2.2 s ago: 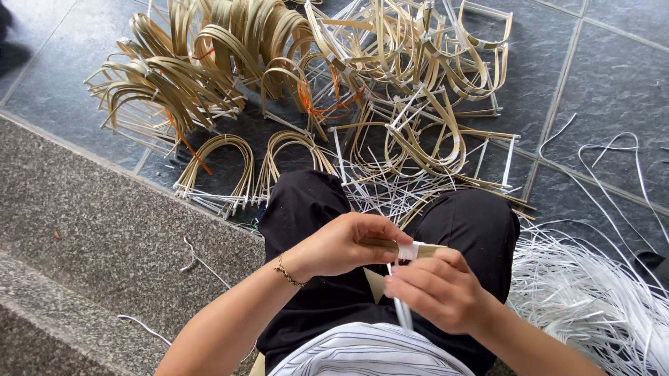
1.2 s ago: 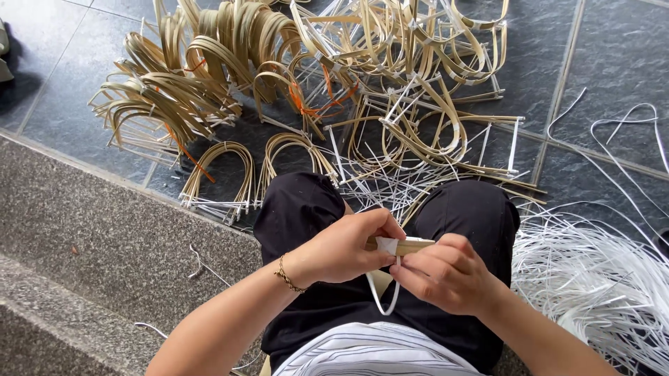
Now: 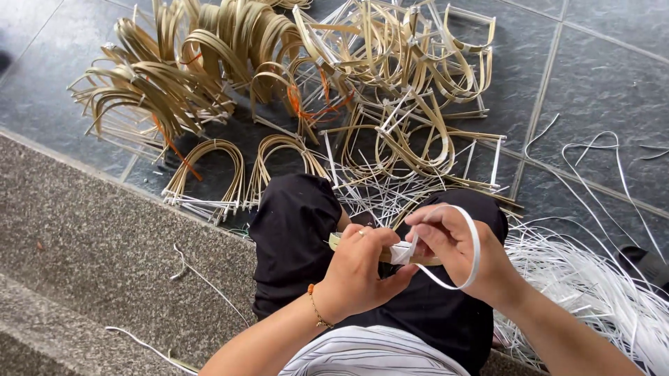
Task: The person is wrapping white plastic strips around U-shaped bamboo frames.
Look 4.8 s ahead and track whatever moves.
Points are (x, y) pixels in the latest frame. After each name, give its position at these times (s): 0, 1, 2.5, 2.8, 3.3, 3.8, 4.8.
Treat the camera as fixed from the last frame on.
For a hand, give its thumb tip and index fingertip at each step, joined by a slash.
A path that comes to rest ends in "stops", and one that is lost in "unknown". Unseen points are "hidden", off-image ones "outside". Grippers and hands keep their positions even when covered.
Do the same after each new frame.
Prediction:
U-shaped bamboo frame pair with white crossbars: (395, 254) (390, 255) (439, 265) (449, 244) (430, 256) (445, 241) (427, 235)
white plastic strip: (474, 251) (436, 197) (513, 220) (515, 259) (576, 198) (441, 147) (401, 185)
left hand: (411, 270)/(396, 242) (406, 260)/(390, 232) (450, 254)/(433, 219) (429, 259)/(444, 228) (414, 249)/(429, 232) (387, 212)/(391, 207) (369, 231)/(379, 226)
right hand: (421, 235)/(410, 226) (405, 243)/(401, 236) (478, 219)/(462, 212) (496, 244)/(479, 229) (511, 233)/(484, 243) (399, 232)/(390, 214) (416, 245)/(410, 237)

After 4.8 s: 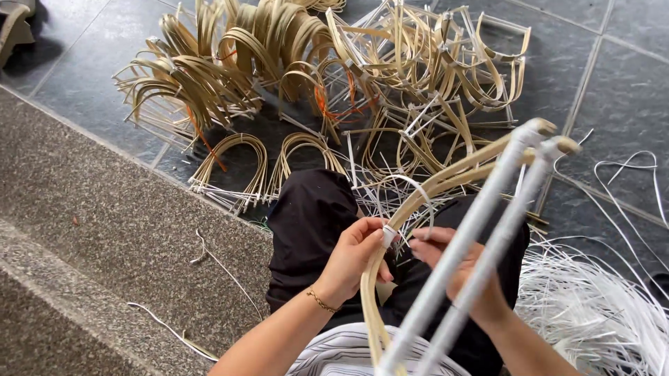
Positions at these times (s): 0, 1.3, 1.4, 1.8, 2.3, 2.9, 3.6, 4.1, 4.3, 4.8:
U-shaped bamboo frame pair with white crossbars: (439, 240) (493, 251) (500, 257) (494, 249) (453, 239) (487, 265) (448, 229) (446, 245) (406, 242) (399, 240)
white plastic strip: (416, 188) (419, 243) (425, 241) (412, 243) (432, 225) (421, 227) (434, 237) (425, 248) (431, 252) (459, 250)
left hand: (380, 232)/(390, 228) (394, 238)/(402, 237) (393, 238)/(401, 237) (391, 238)/(400, 236) (393, 238)/(397, 240) (395, 234)/(399, 233) (391, 238)/(398, 237) (400, 243)/(405, 244) (400, 247)/(402, 243) (414, 257)/(423, 250)
right hand: (427, 249)/(422, 241) (402, 251)/(400, 244) (402, 250)/(401, 242) (404, 249)/(400, 235) (459, 229)/(460, 226) (420, 236)/(422, 225) (450, 238)/(453, 237) (422, 240)/(430, 233) (437, 238)/(449, 238) (462, 258)/(468, 235)

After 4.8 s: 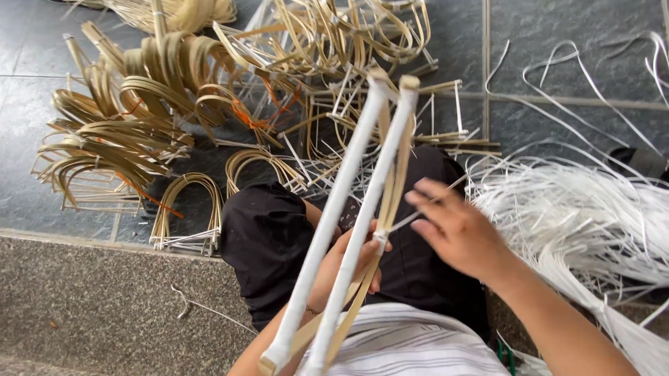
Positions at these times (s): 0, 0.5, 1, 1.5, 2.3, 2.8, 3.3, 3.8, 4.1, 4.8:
U-shaped bamboo frame pair with white crossbars: (355, 230) (326, 214) (322, 204) (330, 193) (422, 241) (296, 128) (287, 185) (351, 197) (356, 201) (350, 209)
white plastic strip: (413, 216) (411, 224) (439, 229) (431, 237) hidden hidden hidden hidden hidden hidden
green-handled scissors: (506, 357) (506, 357) (471, 347) (487, 320) (461, 299) (535, 340) (510, 347) (510, 347) (510, 347) hidden
white plastic strip: hidden hidden hidden hidden hidden hidden hidden (500, 259) (496, 198) (447, 95)
left hand: (374, 240)/(383, 229) (391, 244)/(398, 269) (391, 231)/(404, 234) (369, 226)/(398, 223) (365, 245)/(381, 252) (295, 209)/(296, 190) (263, 212)/(249, 207) (338, 235)/(336, 206) (338, 240)/(331, 238) (333, 230)/(332, 216)
right hand: (418, 223)/(416, 198) (410, 261)/(439, 270) (469, 375)/(491, 341) (472, 334)/(486, 300) (433, 322)/(446, 292) (483, 332)/(506, 315) (500, 256)/(506, 251) (405, 232)/(407, 228) (402, 218)/(403, 213) (386, 169)/(381, 164)

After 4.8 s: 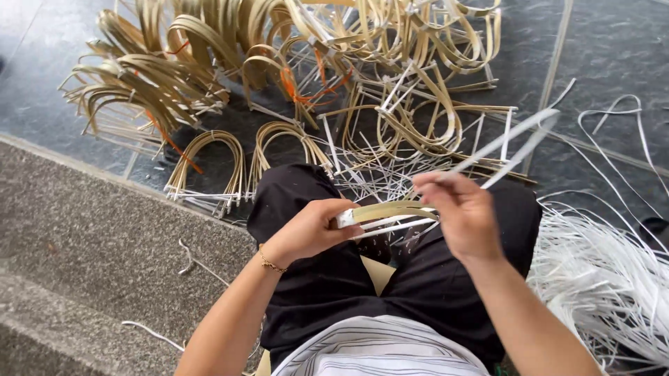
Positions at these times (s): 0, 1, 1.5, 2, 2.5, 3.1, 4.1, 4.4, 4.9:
U-shaped bamboo frame pair with white crossbars: (385, 217) (396, 233) (389, 227) (392, 231) (396, 236) (382, 231) (388, 248) (387, 240) (388, 239)
white plastic strip: (523, 131) (493, 298) (480, 279) (368, 202) (428, 169) (373, 237) (365, 222) (368, 137) (388, 311)
left hand: (363, 234)/(363, 219) (370, 246)/(364, 228) (363, 235)/(366, 214) (371, 246)/(370, 217) (375, 242)/(375, 232) (371, 222)/(371, 230) (365, 261)/(374, 240) (359, 250)/(364, 235) (366, 248)/(367, 234)
right hand: (433, 188)/(429, 182) (382, 255)/(382, 257) (374, 243)/(372, 241) (367, 217)/(376, 221) (408, 222)/(401, 222) (387, 244)/(386, 221) (375, 205)/(379, 217) (410, 189)/(419, 199) (375, 283)/(373, 275)

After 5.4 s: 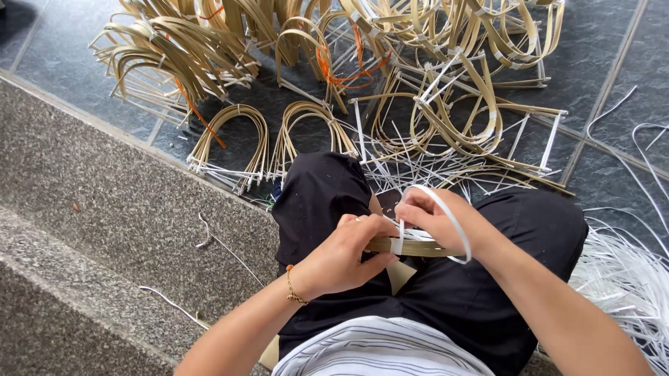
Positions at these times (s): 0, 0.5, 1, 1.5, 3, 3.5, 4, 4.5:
U-shaped bamboo frame pair with white crossbars: (413, 247) (402, 241) (408, 241) (427, 219) (410, 196) (415, 199) stops
white plastic strip: (444, 209) (432, 167) (460, 259) (526, 106) (505, 150) (534, 165) (541, 179) (545, 224)
left hand: (393, 264)/(396, 240) (386, 248)/(389, 234) (391, 257)/(393, 233) (343, 183)/(350, 174) (377, 230)/(384, 239) (384, 231)/(393, 239) stops
right hand: (400, 212)/(402, 220) (426, 236)/(422, 236) (402, 206)/(402, 212) (527, 138)/(516, 142) (429, 205)/(426, 197) (404, 225)/(401, 214) (404, 225)/(403, 217) (400, 235)/(395, 223)

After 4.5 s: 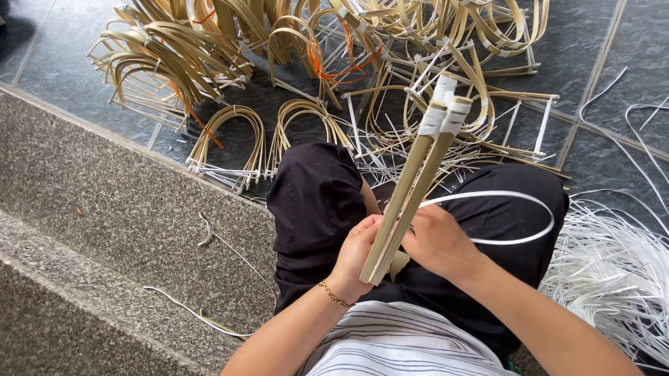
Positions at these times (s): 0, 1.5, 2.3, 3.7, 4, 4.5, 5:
U-shaped bamboo frame pair with white crossbars: (414, 188) (439, 184) (428, 185) (424, 189) (400, 192) (424, 195) (430, 194)
white plastic strip: (538, 209) (541, 188) (539, 223) (515, 265) (546, 205) (529, 251) (546, 225)
left hand: (385, 221)/(389, 231) (387, 219)/(397, 224) (391, 218)/(398, 224) (395, 221)/(403, 229) (393, 220)/(406, 230) (398, 217)/(409, 234) (395, 212)/(409, 233)
right hand: (396, 226)/(390, 215) (396, 226)/(396, 217) (412, 219)/(407, 206) (409, 229)/(404, 214) (424, 219)/(434, 211) (413, 224)/(414, 214) (416, 217)/(411, 207)

